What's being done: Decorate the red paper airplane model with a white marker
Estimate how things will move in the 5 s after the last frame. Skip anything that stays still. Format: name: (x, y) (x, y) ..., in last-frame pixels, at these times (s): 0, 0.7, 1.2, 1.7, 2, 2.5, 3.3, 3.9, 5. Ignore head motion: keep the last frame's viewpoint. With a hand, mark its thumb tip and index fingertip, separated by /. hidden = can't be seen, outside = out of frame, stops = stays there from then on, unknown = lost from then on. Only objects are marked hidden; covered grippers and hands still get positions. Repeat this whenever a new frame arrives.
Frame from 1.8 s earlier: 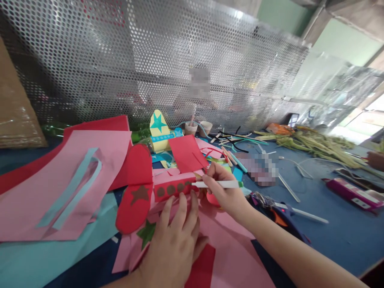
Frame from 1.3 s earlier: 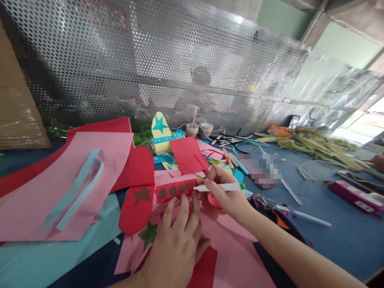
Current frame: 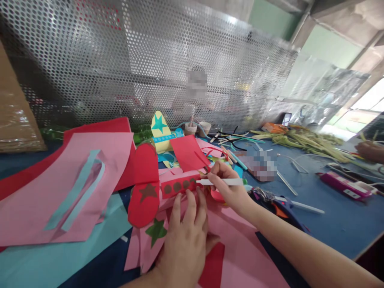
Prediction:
left hand: (215, 230)/(206, 203) (217, 229)/(206, 202) (218, 233)/(206, 205) (218, 230)/(205, 205) (217, 232)/(204, 208) (216, 231)/(205, 205) (183, 177)/(179, 179) (190, 176)/(180, 179) (189, 176)/(179, 179)

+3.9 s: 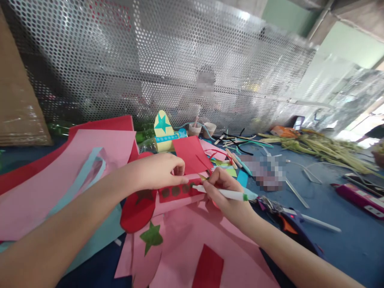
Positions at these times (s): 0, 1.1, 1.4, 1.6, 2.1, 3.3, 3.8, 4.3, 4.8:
left hand: (190, 181)/(180, 183) (189, 181)/(179, 183) (189, 181)/(179, 183) (189, 181)/(179, 183) (189, 180)/(179, 183) (189, 181)/(188, 183) stops

